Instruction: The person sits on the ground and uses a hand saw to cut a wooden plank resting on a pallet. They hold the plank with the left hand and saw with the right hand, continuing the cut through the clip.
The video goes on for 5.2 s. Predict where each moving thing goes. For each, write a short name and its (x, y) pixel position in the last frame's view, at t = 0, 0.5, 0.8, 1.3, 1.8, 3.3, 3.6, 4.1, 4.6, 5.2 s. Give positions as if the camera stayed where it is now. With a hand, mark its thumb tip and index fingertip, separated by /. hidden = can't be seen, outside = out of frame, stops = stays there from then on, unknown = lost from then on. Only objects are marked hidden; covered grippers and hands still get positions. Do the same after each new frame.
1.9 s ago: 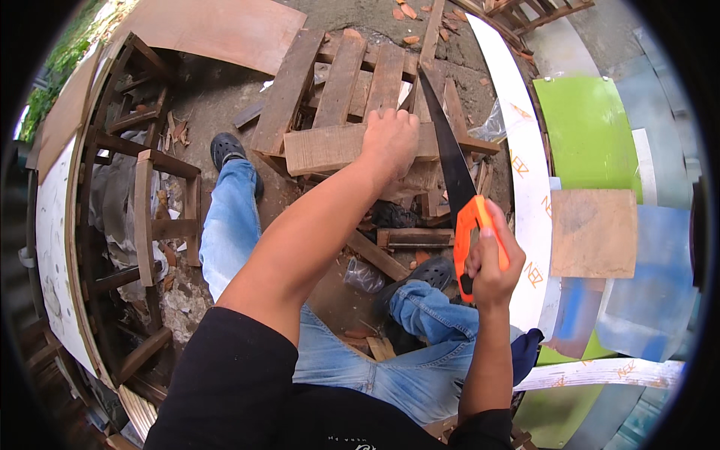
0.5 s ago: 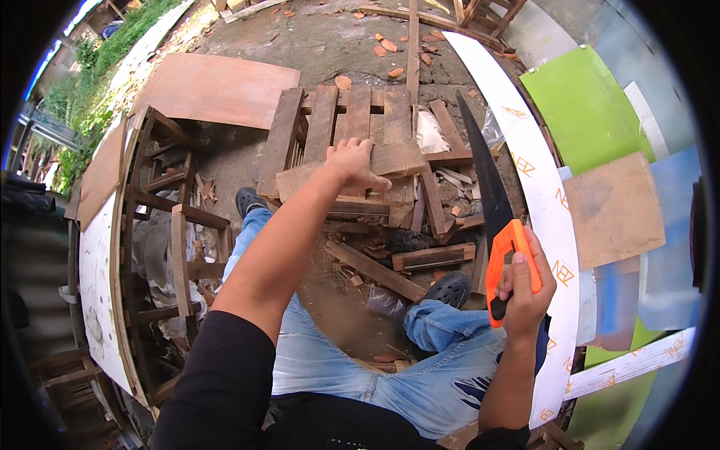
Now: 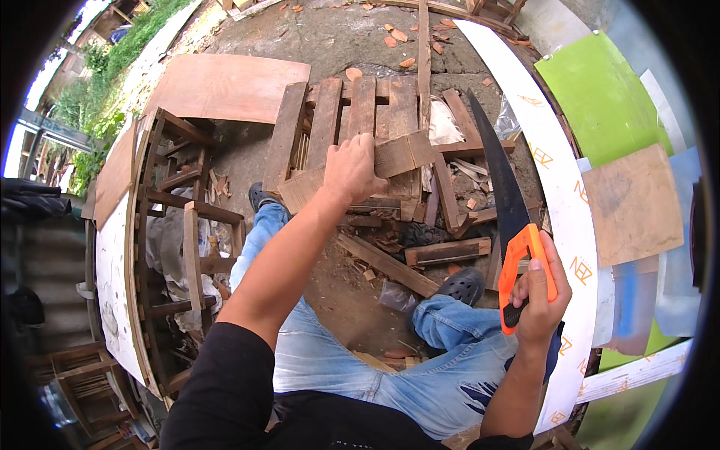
hand saw with orange handle: (512, 211) (511, 216) (512, 216) (511, 217) (509, 216) (508, 211) (471, 209) (441, 221) (436, 225) (437, 237)
short brown wooden plank: (356, 168) (357, 168) (360, 163) (361, 155) (359, 140) (357, 131) (360, 139) (356, 146) stops
left hand: (381, 183)/(368, 150) (381, 183)/(371, 147) (381, 181)/(372, 140) (383, 163)/(375, 134) (383, 136)/(371, 129) (382, 125)/(375, 108) (388, 137)/(379, 115) (392, 165)/(375, 127) (386, 159)/(380, 129) (394, 127)/(382, 128)
right hand: (535, 260)/(537, 232) (536, 263)/(539, 236) (538, 263)/(540, 237) (537, 263)/(539, 238) (538, 261)/(540, 237) (539, 269)/(541, 242) (514, 271)/(515, 240) (465, 286)/(471, 258) (455, 294)/(463, 266) (452, 320)/(462, 291)

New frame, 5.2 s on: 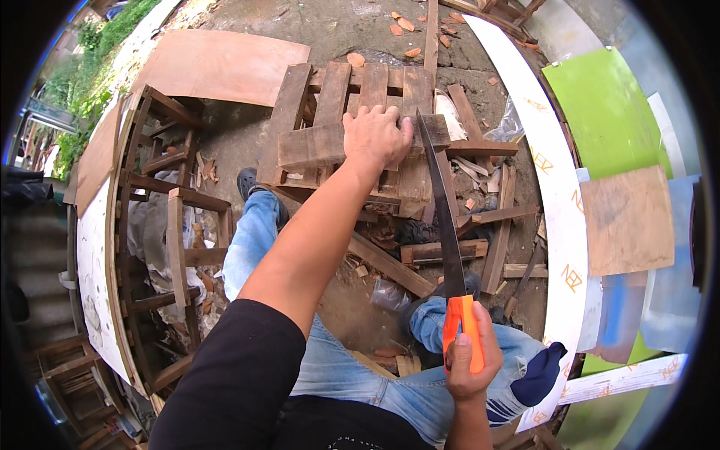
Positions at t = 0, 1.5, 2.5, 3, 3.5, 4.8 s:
hand saw with orange handle: (449, 245) (444, 196) (453, 251) (444, 196) (437, 179) (440, 174)
short brown wooden plank: (362, 141) (371, 162) stops
left hand: (406, 121)/(390, 120) (419, 144)/(404, 140) (420, 147)/(402, 144) (415, 144)/(396, 140) (415, 146)/(395, 143) (421, 152)/(403, 148)
right hand: (461, 333)/(471, 303) (459, 261)/(468, 231) (462, 323)/(471, 295) (462, 256)/(469, 227) (452, 238)/(460, 209) (456, 228)/(463, 200)

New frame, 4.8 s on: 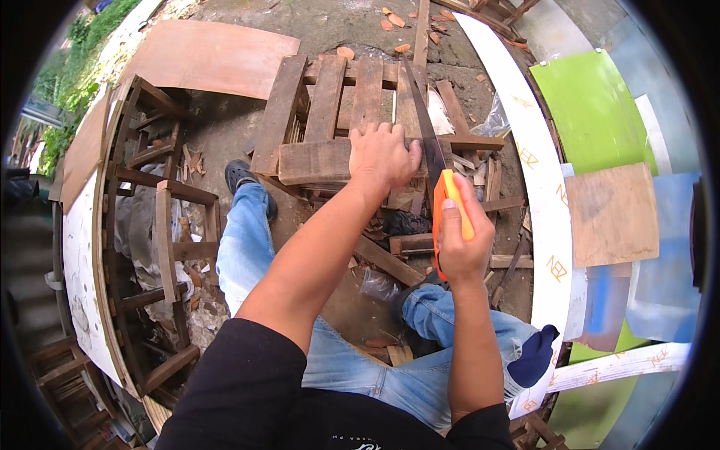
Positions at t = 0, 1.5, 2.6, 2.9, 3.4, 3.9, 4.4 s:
hand saw with orange handle: (435, 164) (455, 222) (448, 190) (458, 251) (437, 181) (437, 169) (464, 250)
left hand: (414, 144)/(396, 140) (403, 136)/(384, 134) (400, 133)/(381, 132) (402, 134)/(383, 131) (406, 135)/(388, 133) (411, 143)/(392, 138) (415, 140)/(396, 135)
right hand: (451, 216)/(457, 190) (464, 289)/(478, 264) (471, 231)/(477, 207) (472, 321)/(489, 289) (450, 231)/(462, 200) (454, 214)/(463, 185) (483, 312)/(493, 281)

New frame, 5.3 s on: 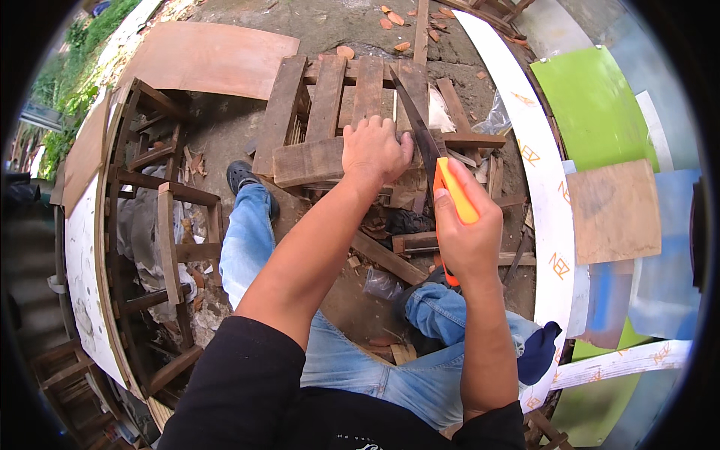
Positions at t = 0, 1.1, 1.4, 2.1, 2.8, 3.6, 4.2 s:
hand saw with orange handle: (432, 160) (456, 233) (435, 165) (441, 188) (444, 228) (444, 252) (445, 247)
right hand: (447, 203)/(456, 174) (473, 286)/(483, 252) (446, 208)/(456, 177) (451, 245)/(466, 213) (453, 291)/(468, 259) (450, 330)/(467, 299) (451, 324)/(467, 294)

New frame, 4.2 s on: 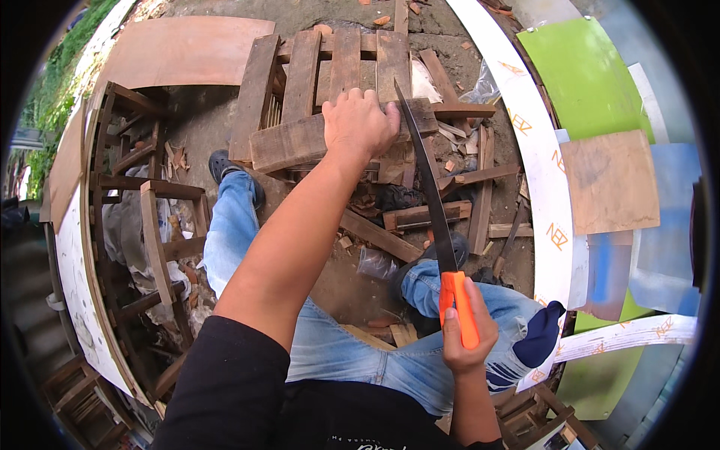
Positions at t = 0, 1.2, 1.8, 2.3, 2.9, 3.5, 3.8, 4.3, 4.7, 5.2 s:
hand saw with orange handle: (438, 223) (454, 192) (438, 195) (435, 196) (425, 173) (426, 172) (433, 201) (432, 164) (433, 165) (443, 161)
short brown wooden plank: (343, 132) (326, 125) (330, 137) (330, 128) (334, 130) (336, 129) (335, 127) (346, 134) (349, 135) (358, 139)
left hand: (390, 106)/(369, 107) (371, 137)/(343, 96) (375, 153)/(363, 103) (369, 140)/(362, 101) (371, 145)/(369, 107) (372, 144)/(368, 104) (373, 141)/(366, 104) (384, 147)/(379, 110) (384, 154)/(383, 115) (403, 155)/(392, 111)
right hand: (449, 305)/(464, 272) (470, 275)/(489, 240) (456, 282)/(476, 246) (451, 279)/(469, 244) (443, 246)/(458, 208) (444, 250)/(457, 214) (454, 292)/(469, 257) (448, 239)/(460, 203) (452, 244)/(466, 205) (456, 220)/(470, 185)

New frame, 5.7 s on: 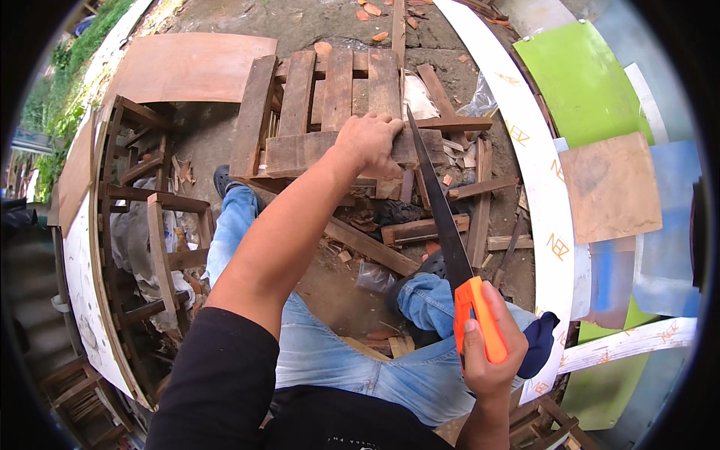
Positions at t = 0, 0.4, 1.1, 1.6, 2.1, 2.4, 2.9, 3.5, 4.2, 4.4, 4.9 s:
hand saw with orange handle: (452, 245) (417, 161) (384, 171) (382, 167) (381, 164) (407, 226) (406, 230) (411, 238) (400, 206) (381, 169) (403, 215)
short brown wooden plank: (353, 151) (343, 154) (313, 145) (309, 143) (307, 143) (308, 144) (310, 147) (312, 148) (309, 151) (307, 151) (305, 145)
left hand: (394, 172)/(391, 131) (383, 174)/(378, 131) (363, 157)/(344, 118) (346, 157)/(327, 110) (337, 150)/(330, 127) (335, 147)/(334, 124) (341, 154)/(337, 120) (341, 155)/(340, 124) (338, 155)/(332, 126) (336, 156)/(330, 123) (333, 145)/(332, 116)
right hand: (470, 315)/(485, 275) (425, 209)/(438, 174) (402, 237)/(417, 202) unknown

